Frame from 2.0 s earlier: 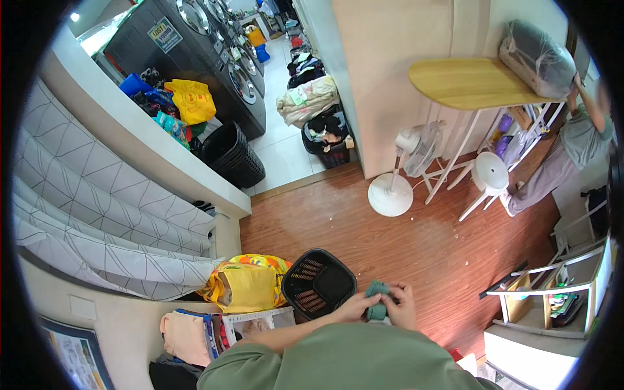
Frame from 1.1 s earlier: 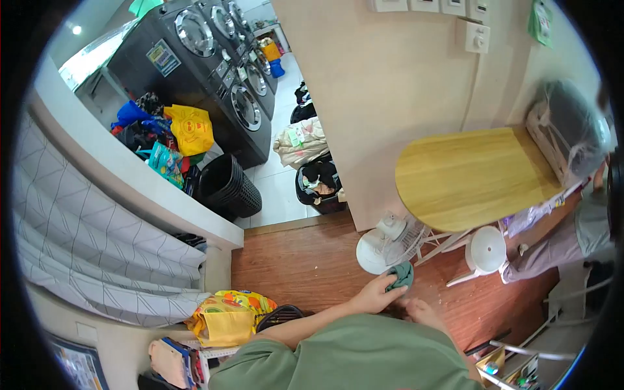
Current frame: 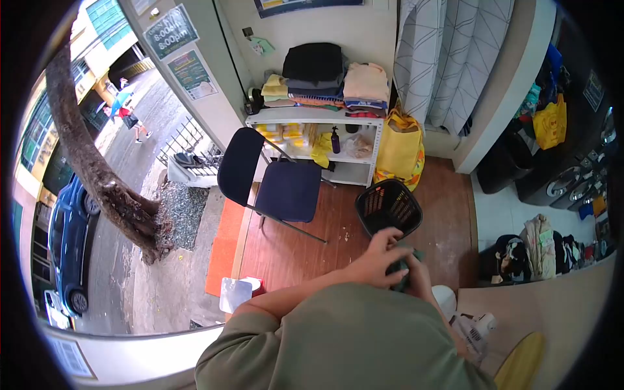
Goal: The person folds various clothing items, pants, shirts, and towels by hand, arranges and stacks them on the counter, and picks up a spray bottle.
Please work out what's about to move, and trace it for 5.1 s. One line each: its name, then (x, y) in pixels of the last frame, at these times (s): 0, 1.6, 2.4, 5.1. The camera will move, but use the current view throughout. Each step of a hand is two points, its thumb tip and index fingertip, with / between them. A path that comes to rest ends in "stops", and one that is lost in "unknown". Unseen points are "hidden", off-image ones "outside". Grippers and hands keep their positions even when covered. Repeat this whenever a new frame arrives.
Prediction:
black plastic laundry basket: (388, 209) (399, 207) (423, 221) hidden
left hand: (401, 264)/(411, 246) (264, 78)/(260, 74) (367, 140)/(367, 135) unknown
right hand: (408, 251)/(399, 247) (389, 189)/(391, 193) (423, 213)/(414, 216) unknown

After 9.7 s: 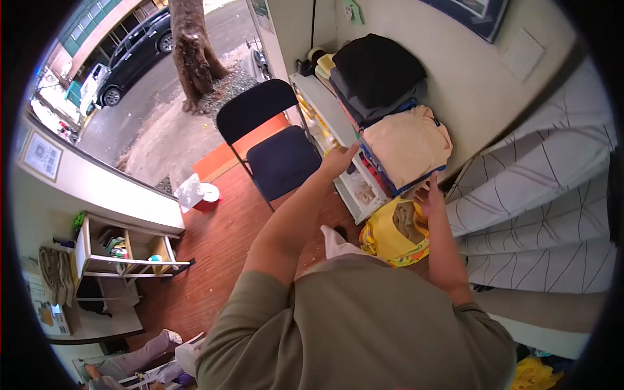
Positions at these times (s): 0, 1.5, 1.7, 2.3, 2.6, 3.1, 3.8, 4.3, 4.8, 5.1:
stack of folded shirts with peach top: (407, 146) (264, 161) (262, 168) (259, 145) stops
folded black and gray shorts: (378, 73) (378, 73) (378, 73) (378, 73) (378, 73) (385, 79) (412, 85) (412, 128) (308, 157) (303, 156)
left hand: (357, 145)/(350, 157) (258, 177)/(263, 175) (255, 179)/(261, 182) (270, 125)/(270, 124) (339, 69)/(330, 74) (352, 59)/(349, 65) (361, 26)/(373, 28) (338, 69)/(353, 64) (264, 119)/(271, 114) (279, 119)/(280, 121)
right hand: (434, 173)/(423, 179) (282, 160)/(292, 157) (278, 169)/(284, 164) (369, 155)/(370, 157) (412, 101)/(410, 111) (400, 89)/(402, 102) (404, 105)/(388, 99) (410, 114)/(417, 115) (303, 126)/(311, 124) (344, 132)/(348, 133)

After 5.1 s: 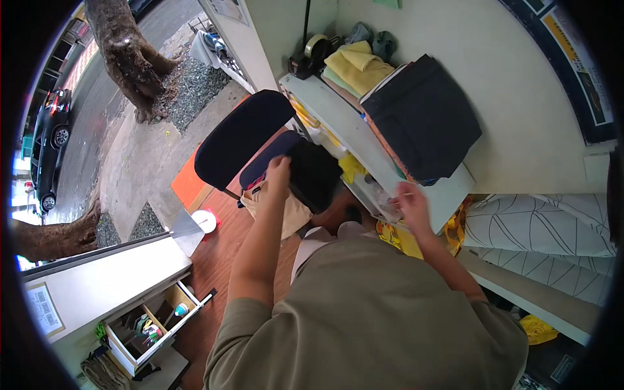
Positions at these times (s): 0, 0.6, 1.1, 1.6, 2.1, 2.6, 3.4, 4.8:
dark gray pants: (425, 117) (422, 121) (400, 185) (304, 185) (293, 158) (293, 159) (466, 172) (421, 157)
stack of folded clothes with blue top: (384, 144) (395, 158) (365, 168) (288, 176) (308, 163) stops
left hand: (288, 158)/(286, 156) (372, 101)/(386, 108) (349, 180)/(353, 165) (272, 183)/(283, 172) (282, 163)/(263, 170) (320, 181)/(324, 170) (476, 182)/(450, 159) (365, 164)/(377, 155)
right hand: (398, 192)/(398, 186) (456, 144)/(445, 145) (443, 202)/(434, 193) (354, 197)/(356, 192) (315, 186)/(328, 180) (354, 185)/(359, 177) (467, 186)/(446, 164) (400, 202)/(402, 189)

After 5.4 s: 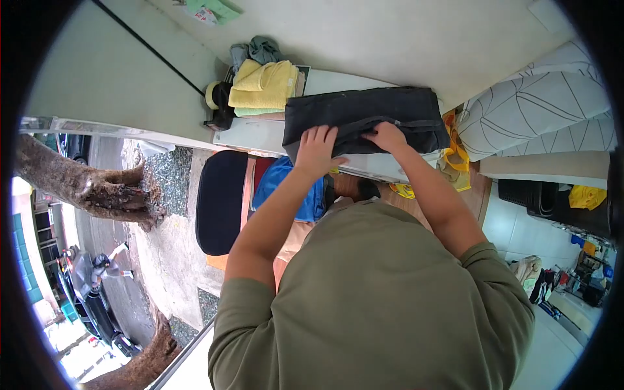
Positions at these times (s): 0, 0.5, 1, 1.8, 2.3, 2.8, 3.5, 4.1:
folded yellow towel: (263, 84) (263, 84) (263, 84) (263, 84) (262, 79) (228, 135) (391, 97) (420, 117)
folded light green towel: (253, 111) (253, 111) (253, 111) (253, 111) (244, 106) (217, 171) (276, 160) (320, 122)
folded tan towel: hidden hidden hidden hidden (250, 115) (215, 183) (295, 198) (314, 161)
left hand: (338, 148)/(333, 129) (350, 141)/(351, 133) (329, 156)/(335, 149) (307, 150)/(295, 136) (284, 161)/(285, 156) (226, 174)/(238, 154) (262, 180)/(270, 164) (305, 143)/(312, 132)
right hand: (364, 136)/(373, 135) (364, 139)/(375, 137) (432, 114)/(439, 109) (385, 139)/(387, 125) (263, 107)/(252, 92) (245, 189)/(228, 153) (405, 98)/(398, 89) (346, 160)/(331, 121)

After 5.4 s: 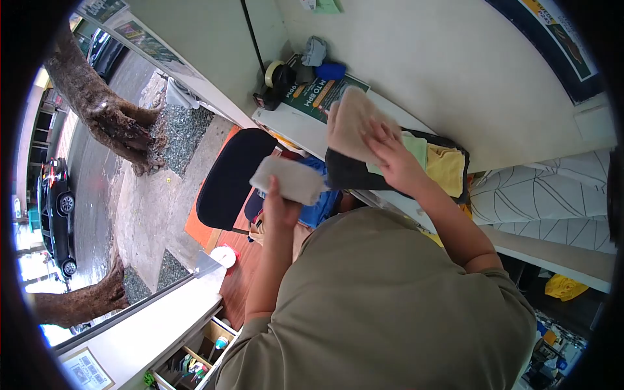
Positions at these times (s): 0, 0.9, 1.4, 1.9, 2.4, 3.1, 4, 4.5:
small dark green garment: (352, 98) (352, 98) (352, 98) (380, 87) (419, 119) (463, 168) stops
folded tan towel: (359, 127) (359, 150) (363, 146) stops
folded white towel: (288, 180) (412, 155) (421, 147) stops
rolled blue socks: (331, 71) (331, 71) (331, 71) (330, 75) (348, 83) (397, 153) (420, 155) (413, 155)
rolled light gray socks: (314, 52) (314, 52) (314, 52) (318, 56) (332, 72) (381, 146) (397, 131) (466, 128)
rolled olive gray socks: (305, 73) (305, 73) (305, 73) (335, 82) (378, 99) (435, 158) (445, 166) (445, 166)
left hand: (274, 175)/(284, 166) (376, 170)/(374, 148) (359, 133)/(358, 110) (324, 81)/(326, 65) (361, 93)/(359, 79) (403, 165)/(397, 155) (404, 155)/(405, 130) (426, 194)/(444, 174)
right hand: (371, 163)/(361, 134) (419, 164)/(430, 141) (381, 145)/(383, 131) (378, 112)/(379, 89) (435, 156)/(451, 134) (424, 166)/(442, 145) (411, 177)/(425, 149) (460, 143)/(467, 114)

